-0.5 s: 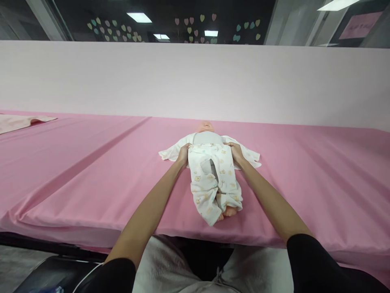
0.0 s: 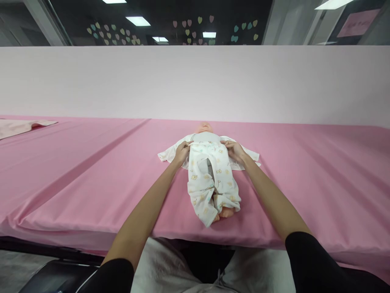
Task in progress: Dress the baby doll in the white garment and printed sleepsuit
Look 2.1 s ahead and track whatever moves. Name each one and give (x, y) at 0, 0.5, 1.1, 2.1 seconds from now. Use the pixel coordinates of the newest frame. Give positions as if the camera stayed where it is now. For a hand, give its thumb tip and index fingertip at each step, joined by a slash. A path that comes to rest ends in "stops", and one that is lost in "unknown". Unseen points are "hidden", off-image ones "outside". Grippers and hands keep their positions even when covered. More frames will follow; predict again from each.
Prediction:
printed baby trousers: (212, 179) (212, 177) (214, 171) (209, 168)
left hand: (192, 147)/(190, 148) (192, 146)/(191, 149) (192, 138)/(192, 142) (194, 155)/(194, 155)

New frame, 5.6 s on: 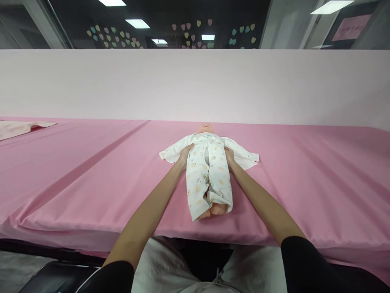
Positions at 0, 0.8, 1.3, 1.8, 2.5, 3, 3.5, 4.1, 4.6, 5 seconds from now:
left hand: (196, 144)/(200, 145) (177, 142)/(175, 142) (214, 157)/(222, 155) (214, 164)/(218, 166) (203, 135)/(202, 135) (211, 132)/(213, 133) (207, 135)/(209, 133) stops
right hand: (222, 149)/(222, 151) (238, 148)/(243, 148) (235, 146)/(237, 146) (202, 132)/(202, 134) (214, 138)/(212, 138) (218, 133)/(216, 134) (212, 133)/(209, 134) (212, 132)/(209, 135) (209, 135)/(208, 134) (209, 135)/(208, 135)

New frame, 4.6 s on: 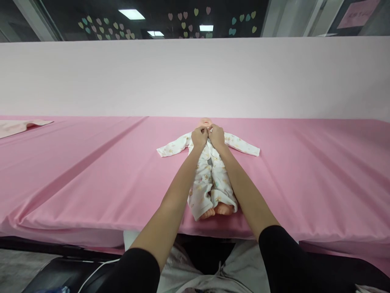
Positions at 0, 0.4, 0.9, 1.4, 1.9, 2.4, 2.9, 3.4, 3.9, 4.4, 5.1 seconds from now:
left hand: (206, 129)/(208, 129) (205, 129)/(207, 130) (205, 135)/(206, 128) (206, 134)/(209, 133) (206, 134)/(209, 134) (206, 135)/(205, 132) (205, 135)/(203, 134) (203, 139)/(205, 138) (210, 146)/(212, 146) (209, 146)/(211, 146) (209, 147)/(210, 141)
right hand: (209, 129)/(208, 129) (209, 130)/(208, 130) (206, 129)/(207, 135) (211, 136)/(211, 135) (213, 136)/(208, 131) (212, 136)/(207, 132) (209, 136)/(208, 132) (208, 139)/(208, 137) (213, 146)/(212, 146) (212, 148)/(209, 147) (212, 149)/(212, 151)

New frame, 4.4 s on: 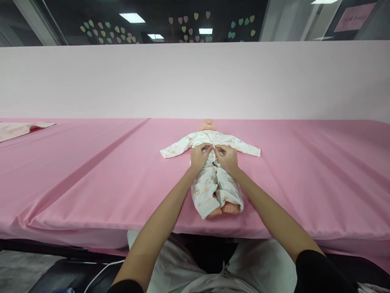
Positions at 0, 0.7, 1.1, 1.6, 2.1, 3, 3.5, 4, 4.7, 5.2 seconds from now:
left hand: (213, 147)/(214, 147) (212, 148)/(213, 142) (213, 148)/(213, 143) (212, 148)/(212, 145) (212, 148)/(211, 146) (211, 150)/(211, 147) (212, 153)/(213, 146) (206, 161)/(207, 158) (201, 151)/(203, 155) (204, 152)/(196, 144)
right hand: (215, 149)/(212, 148) (215, 150)/(215, 152) (216, 150)/(216, 151) (215, 150)/(216, 151) (215, 150)/(215, 151) (216, 148)/(215, 149) (215, 151)/(211, 149) (225, 151)/(221, 149) (227, 151)/(226, 149) (225, 152)/(227, 148)

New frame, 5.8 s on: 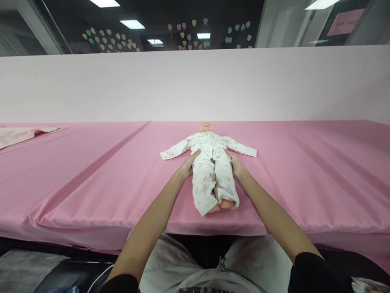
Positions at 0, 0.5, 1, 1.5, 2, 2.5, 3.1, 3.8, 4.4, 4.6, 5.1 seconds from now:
left hand: (201, 151)/(205, 152) (201, 150)/(208, 151) (202, 150)/(206, 151) (202, 132)/(206, 129) (208, 135)/(210, 136) (207, 135)/(208, 135) (205, 136)/(207, 133) (208, 141)/(209, 142) (208, 146)/(210, 139) (210, 151)/(210, 149) (210, 154)/(210, 151)
right hand: (223, 151)/(218, 153) (222, 149)/(215, 151) (224, 149)/(219, 153) (213, 129)/(208, 127) (213, 135)/(209, 132) (213, 136)/(213, 133) (215, 139)/(215, 134) (213, 142)/(211, 143) (212, 148)/(210, 139) (216, 150)/(213, 145) (214, 153)/(211, 152)

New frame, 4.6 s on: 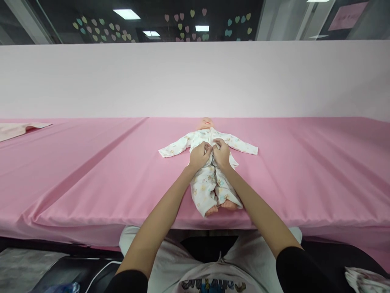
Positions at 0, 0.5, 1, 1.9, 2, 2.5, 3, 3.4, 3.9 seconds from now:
left hand: (211, 147)/(211, 145) (210, 150)/(210, 147) (209, 150)/(211, 151) (213, 154)/(212, 149) (207, 151)/(208, 144) (206, 145)/(202, 141) (171, 143)/(171, 135) (206, 146)/(202, 137) (208, 153)/(202, 151)
right hand: (216, 147)/(213, 141) (214, 150)/(211, 148) (214, 149)/(214, 150) (212, 149)/(214, 147) (221, 144)/(222, 143) (230, 143)/(229, 142) (220, 148)/(216, 148) (213, 143)/(213, 135) (213, 148)/(219, 150)

